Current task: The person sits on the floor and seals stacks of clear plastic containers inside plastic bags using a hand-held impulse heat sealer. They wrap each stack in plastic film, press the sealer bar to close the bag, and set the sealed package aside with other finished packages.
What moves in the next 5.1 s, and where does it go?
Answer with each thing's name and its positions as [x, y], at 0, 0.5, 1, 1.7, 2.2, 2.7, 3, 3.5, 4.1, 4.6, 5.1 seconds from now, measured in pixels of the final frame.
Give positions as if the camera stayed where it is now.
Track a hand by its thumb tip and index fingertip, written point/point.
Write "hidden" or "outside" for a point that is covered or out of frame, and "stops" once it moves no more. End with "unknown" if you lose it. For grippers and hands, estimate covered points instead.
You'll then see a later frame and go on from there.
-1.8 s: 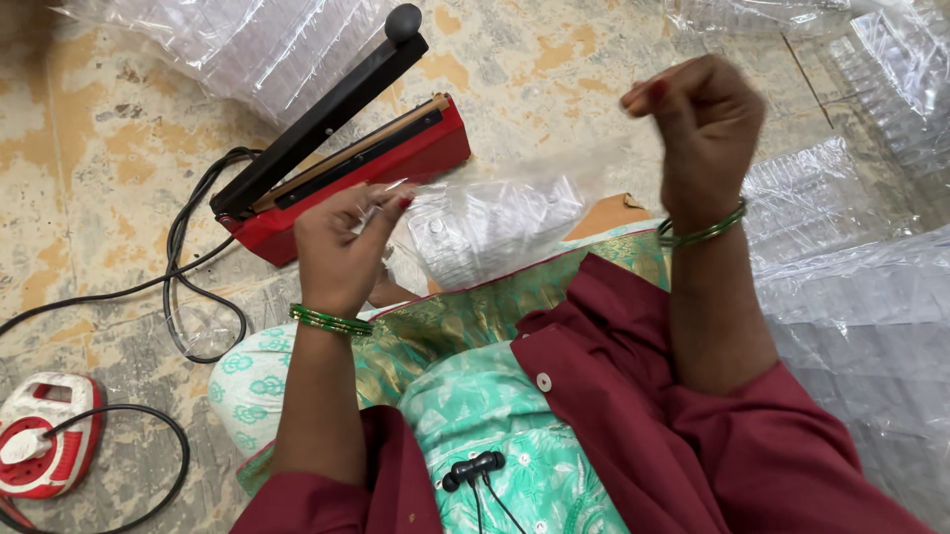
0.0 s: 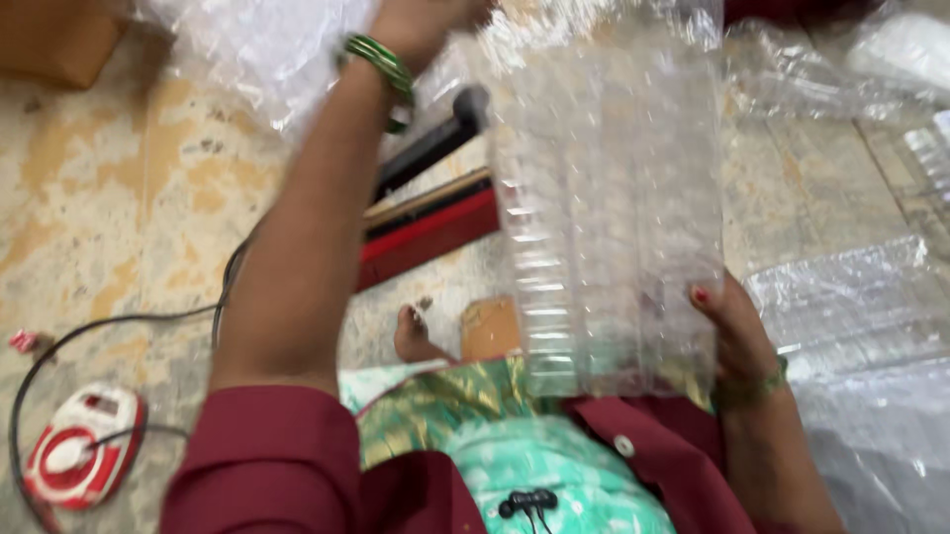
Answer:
red and black impulse heat sealer: [416, 215] [416, 215] [416, 215] [416, 215] [417, 214] [416, 221] [416, 220] [414, 215] [395, 218] stops
bagged stack of clear plastic containers: [612, 215] [588, 269] [502, 305] [506, 311] [507, 328] [504, 340] [504, 339] [500, 338] [496, 298] [542, 299] outside
left hand: [501, 8]/[494, 18] [484, 130]/[472, 132] [383, 174]/[367, 179] [378, 193]/[372, 196] [376, 209]/[370, 210] [369, 217]/[365, 218] [368, 215]/[363, 216] [369, 214]/[362, 219] [441, 274]/[385, 270] [477, 279]/[470, 282] [368, 232]/[379, 220]
right hand: [699, 294]/[668, 257] [647, 277]/[639, 281] [554, 309]/[540, 314] [549, 172]/[574, 174] [487, 139]/[496, 144] [489, 143]/[502, 150] [485, 145]/[501, 150] [483, 144]/[501, 147] [508, 150]/[541, 124] [590, 320]/[579, 304] outside

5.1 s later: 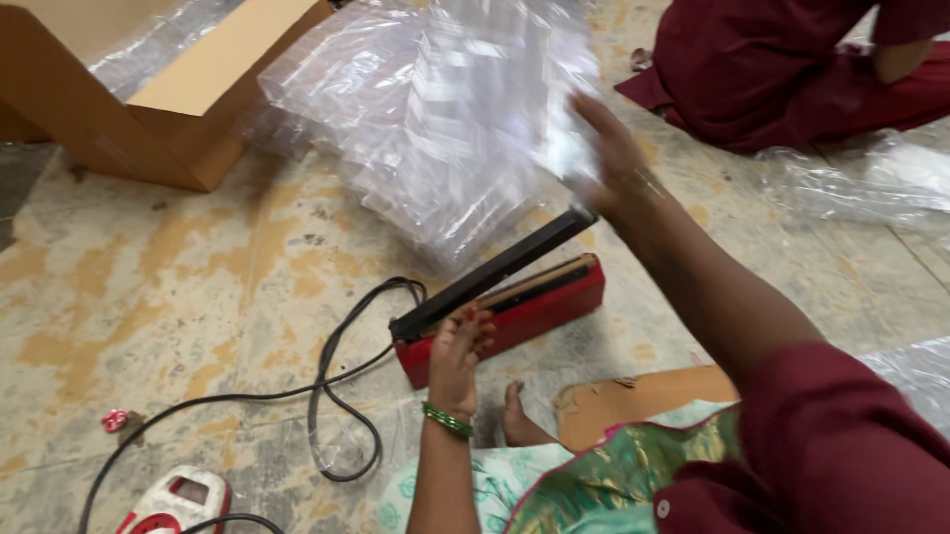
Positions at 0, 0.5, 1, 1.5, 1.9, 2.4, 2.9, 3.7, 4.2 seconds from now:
bagged stack of clear plastic containers: [502, 92] [393, 126] stops
bagged stack of clear plastic containers: [908, 371] [908, 371] [908, 371] outside [894, 324] [763, 321] [777, 363] [812, 369] [795, 357]
left hand: [469, 315]/[475, 305] [493, 326]/[489, 318] [465, 355]/[460, 345] [437, 367]/[434, 358] [481, 365]/[473, 352] [688, 412]/[690, 355] [659, 416]/[648, 415] [539, 377]/[531, 367] [585, 377]/[548, 371]
right hand: [579, 105]/[569, 105] [570, 185]/[565, 191] [802, 373]/[869, 375] [760, 383]/[765, 375] [871, 264]/[848, 265] [754, 236]/[714, 240] [745, 272]/[733, 258] [738, 311]/[757, 295] [735, 301]/[758, 302]

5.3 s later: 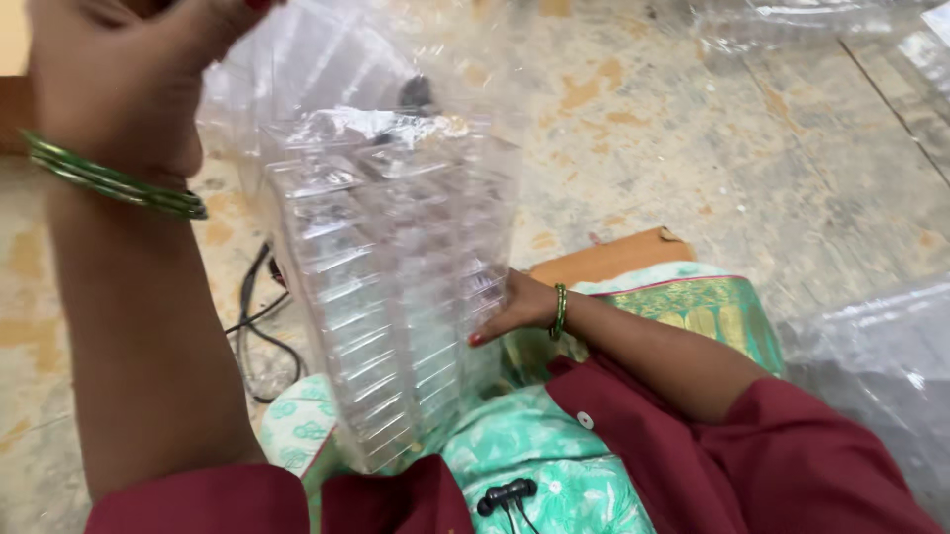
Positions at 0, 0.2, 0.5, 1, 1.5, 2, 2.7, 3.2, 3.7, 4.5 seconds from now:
red and black impulse heat sealer: [371, 208] [371, 208] [371, 208] [371, 208] [371, 208] [371, 208] [399, 219] [395, 221] stops
bagged stack of clear plastic containers: [398, 289] [469, 244] [554, 226] [561, 251] [488, 290] [475, 294] [499, 315] [491, 317] [494, 316] [492, 300]
left hand: [262, 1]/outside [353, 40]/[331, 51] [463, 53]/[442, 55] [450, 96]/[447, 99] [383, 181]/[373, 183] [358, 195]/[360, 198] [374, 223]/[365, 227] [371, 225]/[364, 229] [372, 226]/[365, 230] [381, 242]/[333, 231]
right hand: [481, 334]/[454, 274] [539, 310]/[527, 245] [594, 265]/[597, 219] [611, 259]/[606, 235] [536, 286]/[524, 272] [530, 248]/[546, 241] [470, 98]/[485, 122] [466, 106]/[488, 129] [467, 106]/[488, 128] [455, 99]/[480, 104]

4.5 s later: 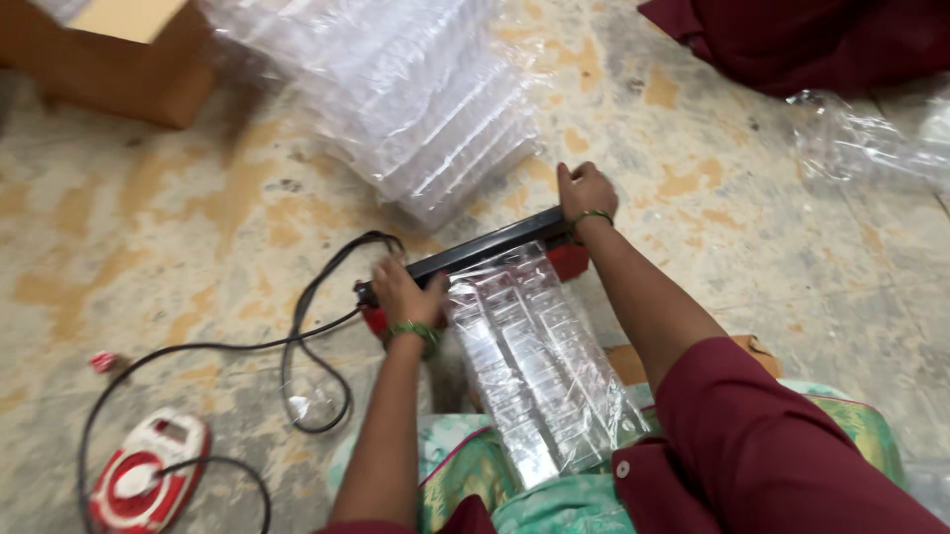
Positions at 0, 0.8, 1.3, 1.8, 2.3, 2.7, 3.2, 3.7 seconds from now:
bagged stack of clear plastic containers: [542, 363] [553, 346] [586, 301] [689, 232] [709, 213] [663, 150] [635, 104] [635, 104]
left hand: [442, 279]/[396, 257] [506, 346]/[503, 339] [533, 376]/[495, 305] [580, 380]/[560, 323] [580, 443]/[571, 418] [566, 439]/[567, 440] [563, 445]/[559, 432] [538, 410]/[530, 397]
right hand: [556, 160]/[575, 170] [616, 379]/[611, 341] [635, 391]/[648, 313] [764, 302]/[790, 260] [736, 208]/[768, 218] [637, 173]/[663, 173] [623, 252]/[629, 228] [734, 269]/[739, 235]

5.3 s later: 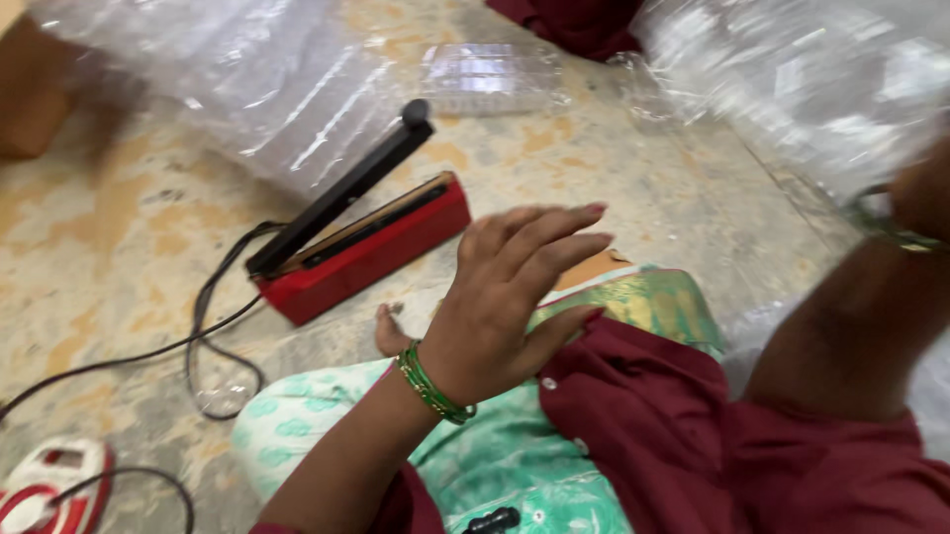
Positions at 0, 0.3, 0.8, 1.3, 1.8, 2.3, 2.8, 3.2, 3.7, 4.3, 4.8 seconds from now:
bagged stack of clear plastic containers: [794, 82] [485, 231] [469, 257] [469, 277] [471, 268] [470, 263] [496, 227] [529, 254] [505, 290] [446, 319] [464, 317]
left hand: [583, 320]/[592, 252] [498, 292]/[497, 238] [473, 293]/[460, 300] [382, 277]/[350, 274] [527, 353]/[404, 276] [394, 267]/[389, 267] [517, 19]/[486, 31] [460, 101]/[452, 112] [421, 164]/[405, 171] [319, 228]/[312, 231] [334, 226]/[329, 228]
right hand: [942, 61]/[941, 43] [565, 170]/[557, 158] [521, 230]/[513, 214] [555, 220]/[575, 217] [524, 205]/[545, 207] [523, 273]/[527, 212] [520, 285]/[496, 261] [572, 272]/[568, 251] [540, 277]/[534, 267] [473, 292]/[460, 298] [515, 213]/[506, 206]

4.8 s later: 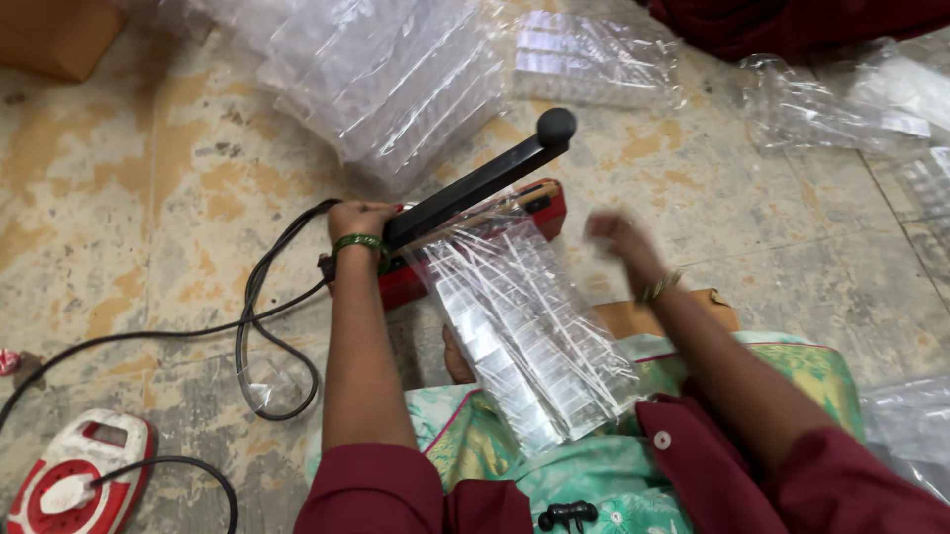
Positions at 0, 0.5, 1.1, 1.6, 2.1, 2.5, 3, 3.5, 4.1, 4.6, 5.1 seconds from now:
bagged stack of clear plastic containers: [522, 326] [541, 329] [538, 339] [530, 342] [527, 342] [524, 340] [531, 329] [578, 314] [659, 78] [602, 41] [602, 41]
left hand: [397, 207]/[391, 208] [405, 212]/[399, 212] [411, 230]/[400, 231] [405, 231]/[393, 235] [403, 230]/[394, 236] [403, 230]/[394, 235] [398, 204]/[388, 210] [365, 224]/[353, 218] [457, 284]/[448, 267] [453, 296]/[445, 282] [442, 295]/[431, 283]
right hand: [602, 225]/[590, 214] [512, 95]/[529, 106] [537, 142]/[544, 155] [522, 145]/[539, 160] [519, 143]/[539, 160] [518, 138]/[540, 157] [560, 189]/[593, 165] [626, 305]/[617, 289] [691, 78]/[675, 82] [594, 105]/[596, 98] [824, 244]/[833, 232]

